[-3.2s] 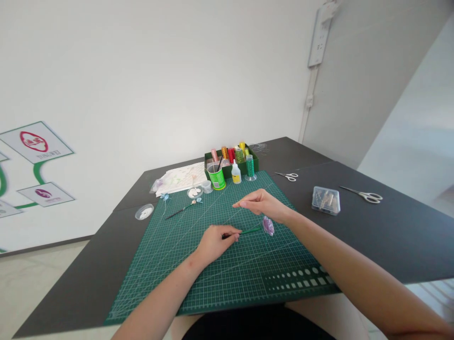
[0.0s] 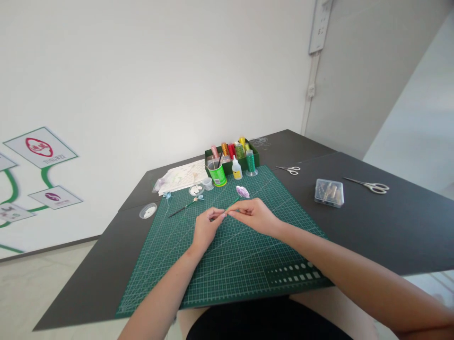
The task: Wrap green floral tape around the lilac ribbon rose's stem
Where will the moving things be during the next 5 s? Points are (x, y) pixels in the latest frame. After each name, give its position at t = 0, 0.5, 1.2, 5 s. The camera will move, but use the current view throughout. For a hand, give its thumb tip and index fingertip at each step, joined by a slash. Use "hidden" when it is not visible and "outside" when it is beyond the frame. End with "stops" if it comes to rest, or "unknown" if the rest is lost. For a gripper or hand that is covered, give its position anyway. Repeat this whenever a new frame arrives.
lilac ribbon rose with green stem: (238, 198) (255, 224) (249, 214) (141, 145)
left hand: (226, 215)/(226, 215) (239, 229)/(242, 230) (231, 222)/(233, 220) (139, 162)/(141, 157)
right hand: (228, 214)/(225, 216) (236, 196)/(232, 198) (235, 207)/(237, 208) unknown

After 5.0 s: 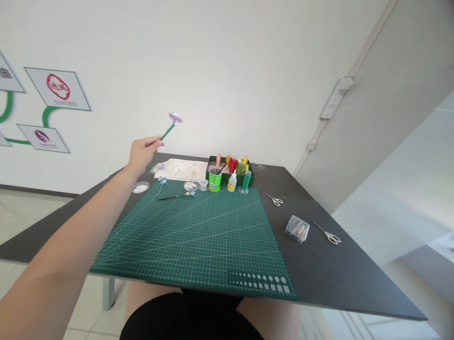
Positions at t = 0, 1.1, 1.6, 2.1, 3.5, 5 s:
lilac ribbon rose with green stem: (169, 130) (132, 114) (158, 116) (230, 140) (250, 148) (260, 224)
left hand: (161, 143)/(164, 139) (129, 127)/(129, 123) (149, 128)/(151, 126) (204, 147)/(214, 142) (220, 167)/(230, 160) (233, 217)/(237, 221)

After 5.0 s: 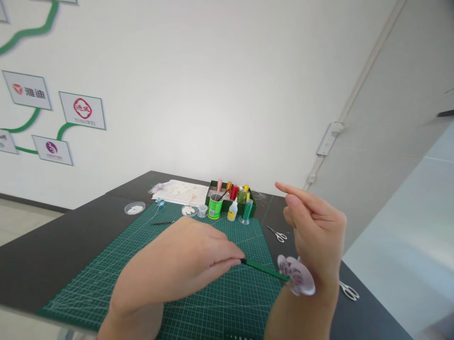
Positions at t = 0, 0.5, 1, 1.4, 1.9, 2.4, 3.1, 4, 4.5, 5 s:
lilac ribbon rose with green stem: (271, 272) (280, 279) (277, 273) (286, 284) (299, 271) (269, 186) (236, 156) (267, 179) (275, 183) (272, 175)
left hand: (240, 260)/(244, 264) (241, 264)/(246, 267) (239, 259)/(247, 263) (244, 265)/(248, 271) (242, 252)/(255, 254) (218, 200)/(228, 195) (227, 179)/(224, 174) (253, 197)/(252, 194) (251, 199)/(256, 195) (254, 196)/(247, 195)
right hand: (286, 197)/(276, 184) (274, 196)/(264, 186) (275, 193)/(263, 184) (279, 191)/(268, 181) (272, 192)/(261, 184) (252, 211)/(241, 210) (275, 184)/(286, 174) (273, 185)/(263, 172) (265, 183)/(252, 178) (253, 185)/(248, 193)

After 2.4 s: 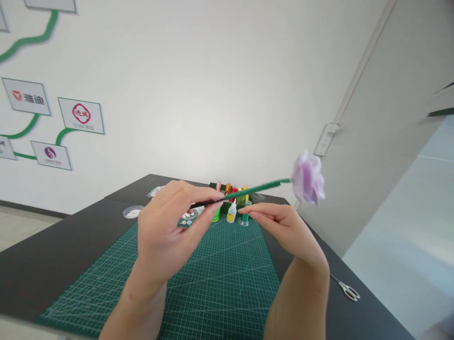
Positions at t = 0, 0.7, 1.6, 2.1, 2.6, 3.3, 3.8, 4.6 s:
lilac ribbon rose with green stem: (262, 187) (231, 158) (262, 180) (270, 184) (266, 176) (261, 175) (252, 171) (244, 207)
left hand: (214, 201)/(223, 196) (223, 180)/(221, 175) (249, 198)/(248, 195) (247, 200)/(251, 196) (249, 197)/(243, 196) (239, 192)/(240, 206) (233, 188)/(233, 185) (227, 209)/(226, 217)
right hand: (249, 212)/(238, 211) (272, 184)/(282, 175) (267, 186)/(258, 173) (259, 184)/(248, 179) (248, 186)/(243, 194) (244, 193)/(233, 194) (245, 197)/(235, 194) (259, 207)/(254, 207)

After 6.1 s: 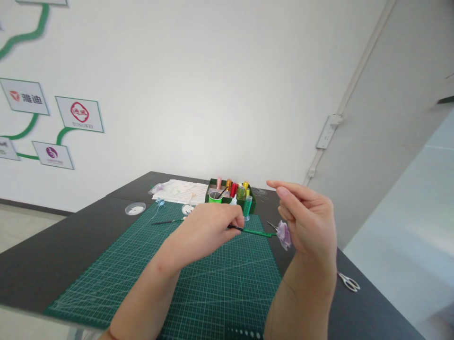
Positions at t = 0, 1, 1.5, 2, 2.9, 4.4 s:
lilac ribbon rose with green stem: (260, 233) (266, 210) (229, 218) (217, 248) (107, 118) (251, 181)
left hand: (236, 231)/(237, 231) (236, 211)/(243, 210) (205, 216)/(209, 224) (198, 236)/(203, 239) (139, 150)/(128, 148) (236, 193)/(237, 196)
right hand: (275, 187)/(267, 184) (257, 190)/(251, 186) (300, 187)/(290, 182) (368, 192)/(386, 181) (324, 203)/(316, 200) (228, 186)/(224, 182)

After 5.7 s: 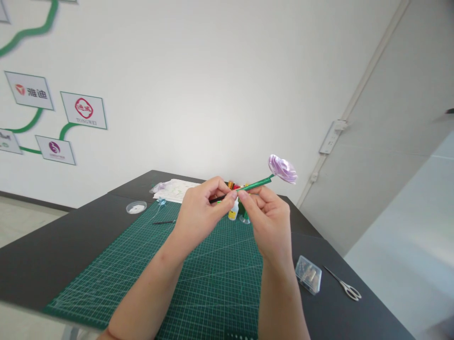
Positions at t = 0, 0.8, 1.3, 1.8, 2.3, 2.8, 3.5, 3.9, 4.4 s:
lilac ribbon rose with green stem: (258, 184) (255, 176) (246, 182) (258, 235) (263, 253) (277, 251) (248, 175) (242, 170) (266, 182)
left hand: (235, 194)/(227, 204) (232, 191)/(232, 197) (225, 192)/(229, 196) (231, 227)/(230, 235) (232, 239)/(231, 250) (242, 243)/(242, 247) (226, 187)/(229, 183) (227, 183)/(227, 184) (248, 195)/(247, 198)
right hand: (238, 191)/(237, 200) (238, 193)/(235, 199) (239, 212)/(233, 218) (282, 202)/(274, 193) (266, 197)/(256, 188) (260, 195)/(250, 186) (251, 219)/(238, 224) (269, 191)/(273, 186) (243, 183)/(238, 185)

